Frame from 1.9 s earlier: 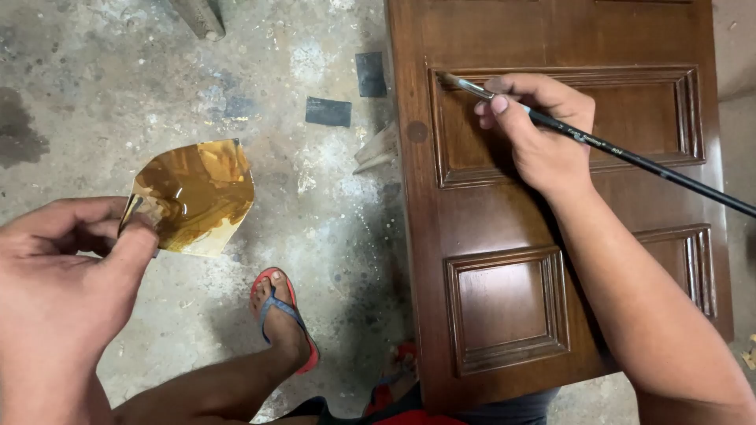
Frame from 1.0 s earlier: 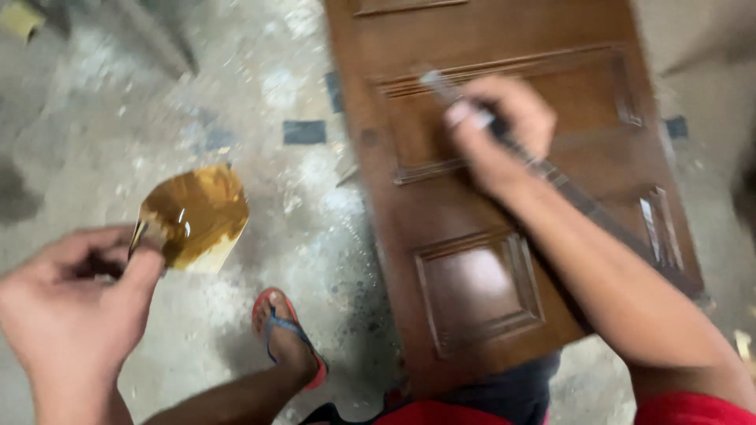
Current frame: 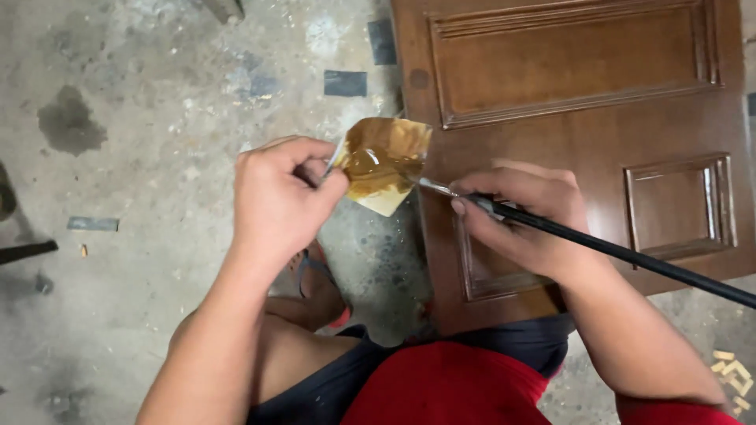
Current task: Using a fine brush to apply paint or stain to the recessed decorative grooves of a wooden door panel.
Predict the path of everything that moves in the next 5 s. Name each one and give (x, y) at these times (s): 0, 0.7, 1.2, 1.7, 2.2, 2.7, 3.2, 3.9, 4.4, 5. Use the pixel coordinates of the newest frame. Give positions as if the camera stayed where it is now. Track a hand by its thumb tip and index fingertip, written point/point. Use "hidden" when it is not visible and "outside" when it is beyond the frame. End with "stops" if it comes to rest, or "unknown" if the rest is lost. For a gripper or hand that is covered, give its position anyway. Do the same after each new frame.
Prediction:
black-handled fine paintbrush: (585, 240) (558, 240) (568, 249) (567, 258) (643, 218) (746, 211) outside (489, 130) (466, 120) (497, 231)
card palette with brown stain: (382, 163) (396, 173) (391, 170) (383, 172) (367, 176) (335, 174) (322, 176) (403, 261) (380, 265) (367, 225)
left hand: (334, 175)/(339, 156) (339, 183)/(349, 169) (334, 176)/(343, 172) (322, 176)/(336, 173) (312, 177)/(318, 154) (300, 167)/(291, 153) (286, 175)/(279, 160) (360, 236)/(372, 227) (339, 236)/(355, 226) (328, 209)/(336, 215)
right hand: (457, 201)/(458, 194) (431, 201)/(435, 192) (481, 219)/(485, 211) (484, 232)/(488, 227) (567, 192)/(565, 194) (638, 167)/(642, 163) (750, 96)/outside (436, 192)/(434, 182) (426, 184)/(419, 171) (389, 239)/(386, 229)

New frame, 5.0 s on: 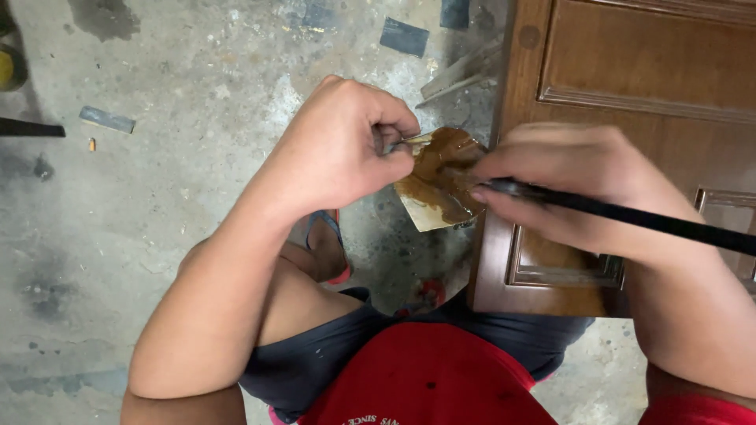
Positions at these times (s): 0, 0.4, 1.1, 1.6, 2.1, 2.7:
black-handled fine paintbrush: (614, 211) (605, 186) (612, 125) (594, 109) (567, 95) (575, 109)
card palette with brown stain: (439, 179) (439, 183) (427, 241) (422, 236) stops
left hand: (402, 152)/(409, 160) (400, 157)/(401, 171) (393, 200)/(415, 191) (391, 197)/(408, 193) (387, 200)/(403, 196) (389, 193)/(412, 189)
right hand: (479, 196)/(476, 185) (485, 200)/(474, 182) (536, 188)/(528, 177) (513, 179)/(507, 161) (501, 139)/(506, 137) (504, 168)/(499, 155)

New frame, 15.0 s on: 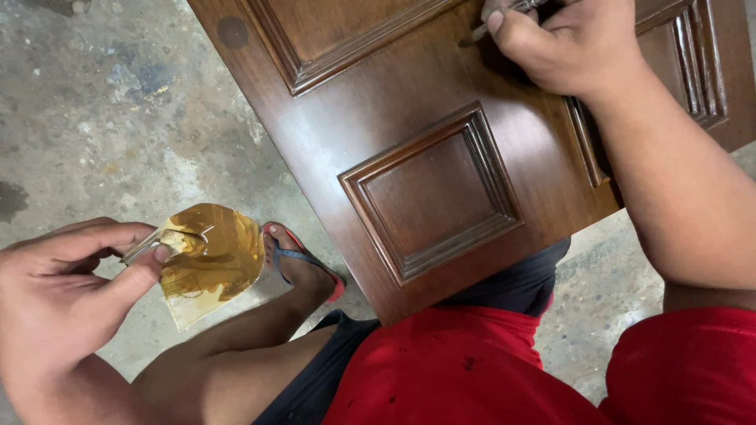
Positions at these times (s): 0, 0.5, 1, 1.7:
card palette with brown stain: (209, 260) (205, 264) (155, 250) (128, 260)
left hand: (161, 246)/(148, 229) (158, 247)/(149, 239) (113, 242)/(93, 225) (89, 256)/(69, 243)

